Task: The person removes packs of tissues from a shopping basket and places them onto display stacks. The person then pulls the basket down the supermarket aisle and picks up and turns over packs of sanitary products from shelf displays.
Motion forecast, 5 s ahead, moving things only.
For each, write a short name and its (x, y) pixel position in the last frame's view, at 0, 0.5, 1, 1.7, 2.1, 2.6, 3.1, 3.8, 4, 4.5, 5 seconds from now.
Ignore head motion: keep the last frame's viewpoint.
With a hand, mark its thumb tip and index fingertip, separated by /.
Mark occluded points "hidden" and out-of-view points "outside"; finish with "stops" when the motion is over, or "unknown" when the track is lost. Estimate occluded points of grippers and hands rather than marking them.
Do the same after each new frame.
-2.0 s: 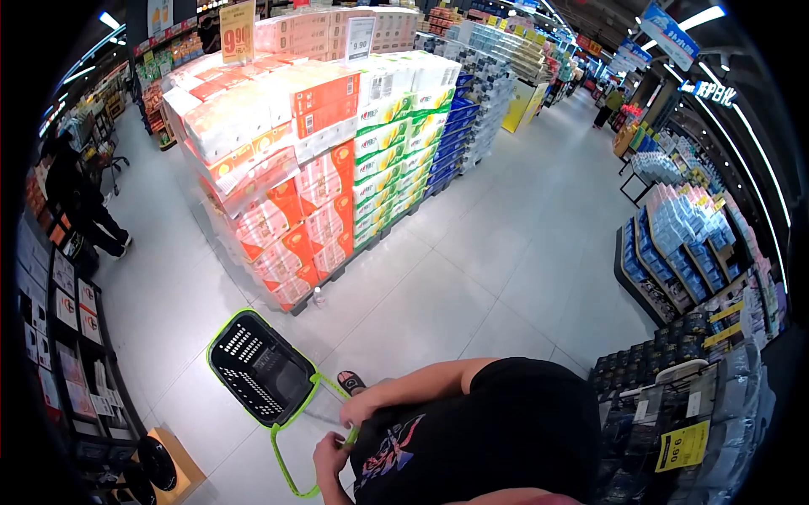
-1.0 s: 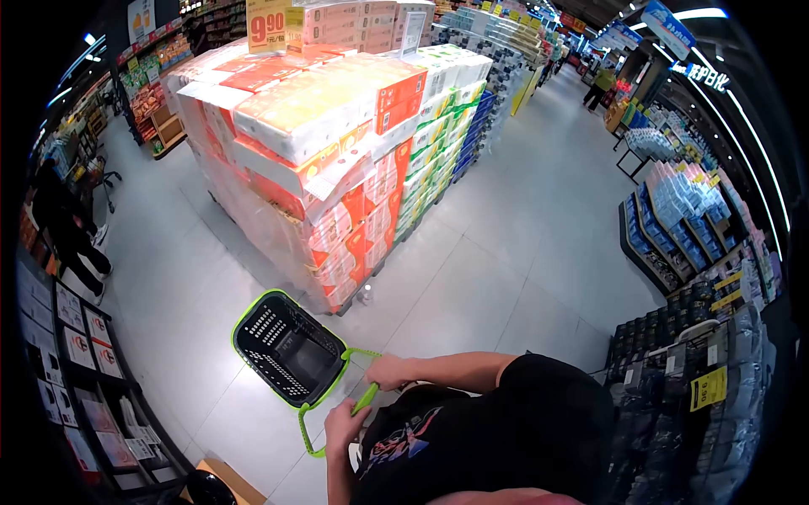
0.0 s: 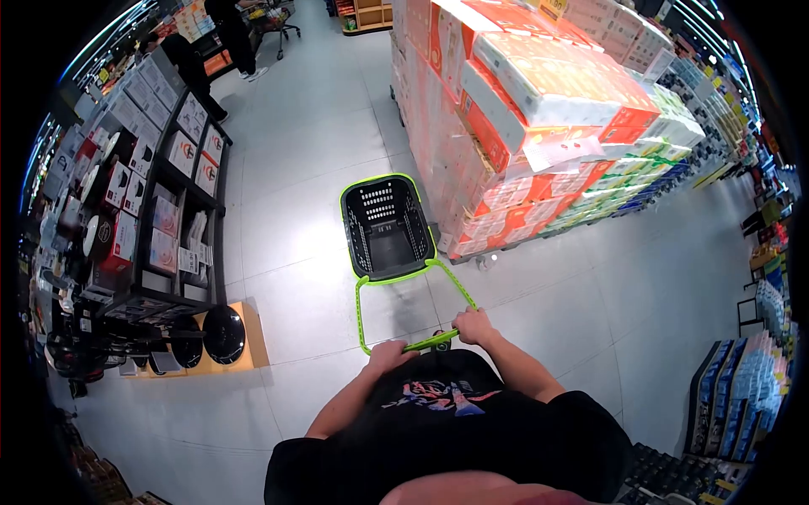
black shopping basket with green handle: (388, 230) (384, 205) (347, 160) (329, 105) (332, 78) (329, 60) (328, 44) (352, 31) (359, 31) (370, 25) (386, 15)
left hand: (418, 351)/(402, 351) (415, 322)/(405, 322) (367, 262)/(358, 260) (327, 170)/(320, 173) (320, 126)/(314, 128) (313, 99)/(310, 101) (291, 75)/(289, 71) (305, 50)/(302, 52) (311, 47)/(310, 49) (320, 31)/(320, 33) (349, 25)/(352, 24)
right hand: (464, 329)/(459, 328) (460, 294)/(455, 295) (412, 244)/(408, 245) (371, 161)/(368, 163) (359, 122)/(358, 126) (345, 96)/(345, 99) (309, 77)/(314, 80) (306, 52)/(307, 55) (311, 50)/(313, 54) (329, 45)/(332, 49) (352, 37)/(357, 40)

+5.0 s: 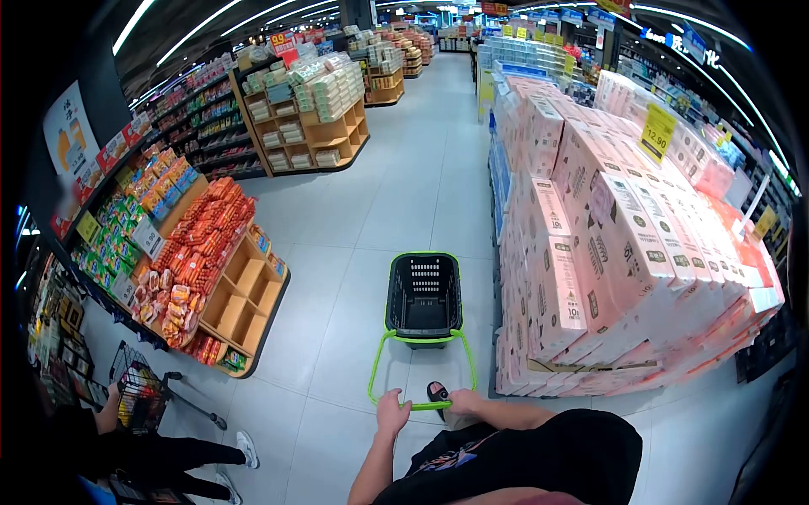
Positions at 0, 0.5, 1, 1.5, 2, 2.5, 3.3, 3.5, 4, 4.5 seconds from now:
black shopping basket with green handle: (423, 298) (426, 238) (411, 205) (419, 191) (435, 170) (434, 155) (433, 127) (438, 122) (442, 112) (437, 102)
left hand: (409, 399)/(399, 387) (397, 337)/(386, 331) (375, 266)/(367, 255) (394, 262)/(391, 260) (401, 234)/(396, 236) (409, 206)/(409, 208) (423, 160)/(419, 163) (431, 153)/(428, 156) (435, 137)/(430, 140) (434, 120)/(430, 124)
right hand: (447, 406)/(451, 399) (444, 337)/(443, 336) (436, 286)/(437, 287) (442, 259)/(444, 260) (435, 224)/(437, 228) (440, 204)/(443, 208) (443, 159)/(445, 161) (451, 152)/(453, 152) (465, 76)/(465, 76) (442, 39)/(441, 35)

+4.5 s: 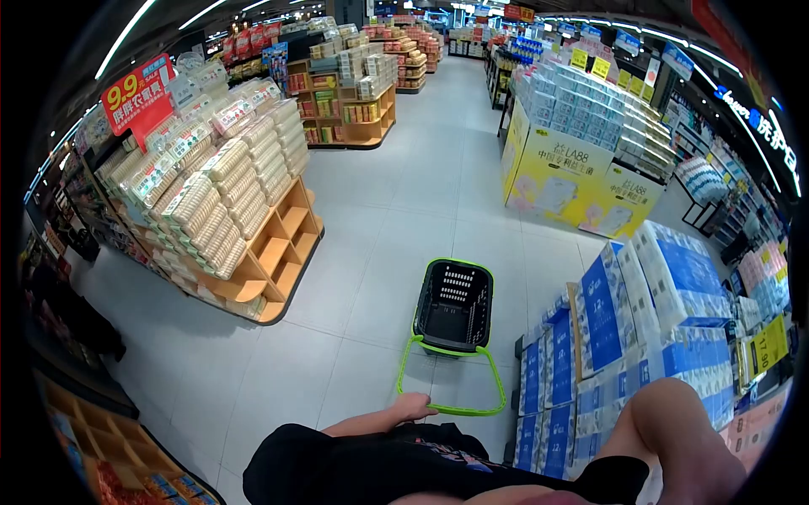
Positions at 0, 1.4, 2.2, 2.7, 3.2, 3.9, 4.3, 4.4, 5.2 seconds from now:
black shopping basket with green handle: (454, 307) (478, 241) (466, 200) (479, 183) (487, 168) (480, 137) (483, 133) (484, 130) (488, 121)
left hand: (437, 410)/(423, 405) (457, 349)/(444, 349) (448, 286)/(437, 286) (452, 254)/(442, 255) (468, 232)/(458, 234) (469, 186)/(462, 188) (462, 176)/(457, 178) (464, 172)/(459, 174) (473, 158)/(471, 161)

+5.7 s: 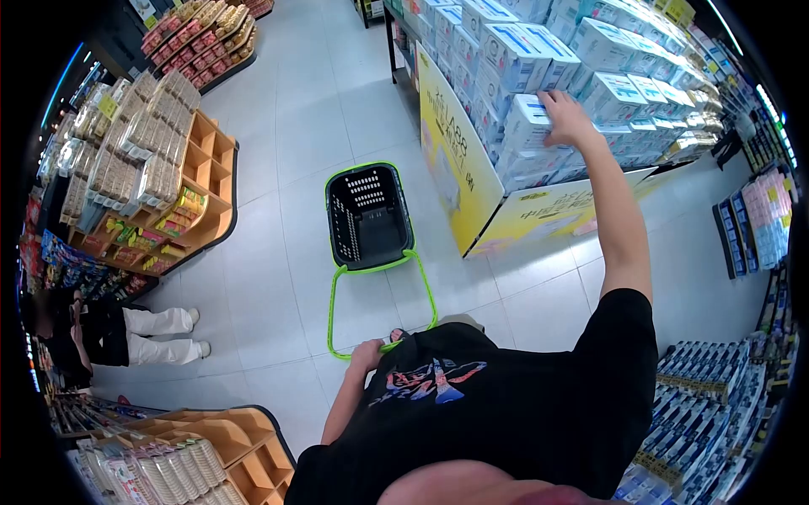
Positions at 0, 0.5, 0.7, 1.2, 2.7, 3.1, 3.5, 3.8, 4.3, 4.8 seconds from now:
black shopping basket with green handle: (369, 218) (359, 189) stops
light blue sanitary pad pack: (532, 122) (516, 120) (479, 173) (419, 205) (429, 168) (433, 171) (433, 192) (436, 192) (425, 184) (428, 180)
left hand: (388, 351)/(383, 345) (400, 317)/(392, 309) (418, 276)/(406, 269) (424, 219)/(414, 206) (436, 190)/(404, 171) (433, 196)/(398, 177) (420, 197)/(384, 179) (422, 198)/(379, 180) (407, 195)/(374, 184) (394, 201)/(380, 192)
right hand: (552, 138)/(541, 91) (542, 139)/(531, 86) (499, 188)/(481, 135) (430, 194)/(426, 174) (476, 171)/(450, 141) (472, 177)/(446, 148) (477, 188)/(443, 160) (481, 185)/(447, 160) (479, 166)/(454, 144) (478, 146)/(454, 136)

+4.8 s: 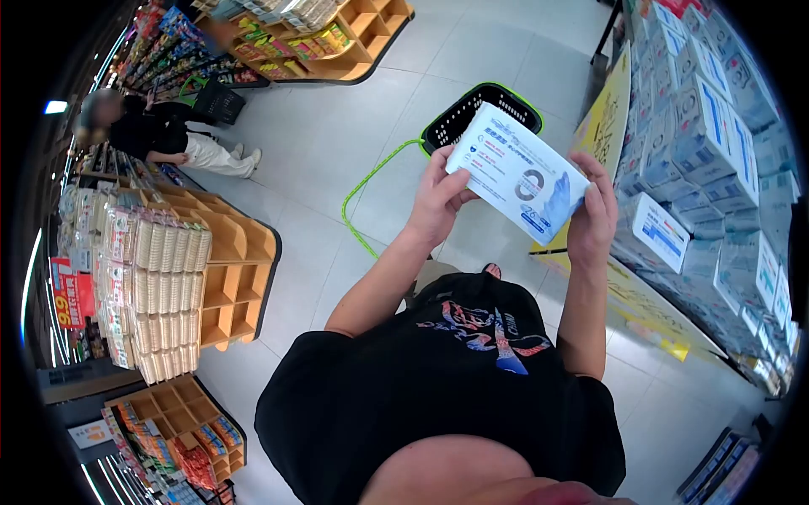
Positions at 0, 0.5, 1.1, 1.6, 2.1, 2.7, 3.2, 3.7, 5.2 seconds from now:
light blue sanitary pad pack: (518, 173) (519, 175) (520, 174) (521, 172) (510, 170) (498, 178) (527, 186) (534, 201) (513, 212)
light blue sanitary pad pack: (650, 234) (650, 234) (650, 234) (650, 234) (650, 234) (650, 234) (650, 234) (650, 234) (589, 226)
left hand: (464, 167)/(465, 147) (464, 170)/(466, 150) (468, 177)/(465, 151) (468, 178)/(460, 152) (456, 177)/(450, 151) (453, 184)/(451, 155) (504, 200)/(509, 171) (517, 203)/(526, 183) (513, 216)/(517, 198)
right hand: (591, 184)/(580, 154) (597, 181)/(577, 154) (601, 173)/(578, 149) (599, 175)/(572, 150) (588, 173)/(561, 148) (558, 184)/(550, 155) (577, 209)/(582, 178) (640, 237)/(674, 208) (607, 239)/(629, 202)

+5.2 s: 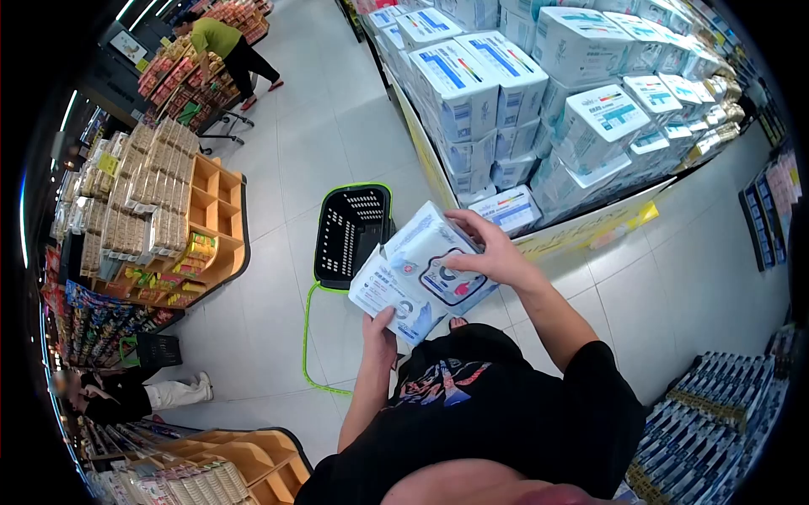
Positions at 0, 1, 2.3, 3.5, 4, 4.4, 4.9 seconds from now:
light blue sanitary pad pack: (389, 299) (337, 310) (341, 242) (362, 237) stops
light blue sanitary pad pack: (442, 258) (355, 264) (361, 235) (377, 236) stops
left hand: (388, 305)/(387, 285) (300, 314)/(318, 303) (319, 231)/(317, 237) (355, 263)/(352, 263) (329, 318)/(332, 322) (367, 352)/(371, 355) (377, 369)/(380, 371)
right hand: (451, 262)/(448, 213) (336, 244)/(344, 236) (342, 223)/(352, 224) (351, 233)/(355, 238) (375, 260)/(377, 260) (381, 275)/(384, 276) (463, 311)/(466, 313)

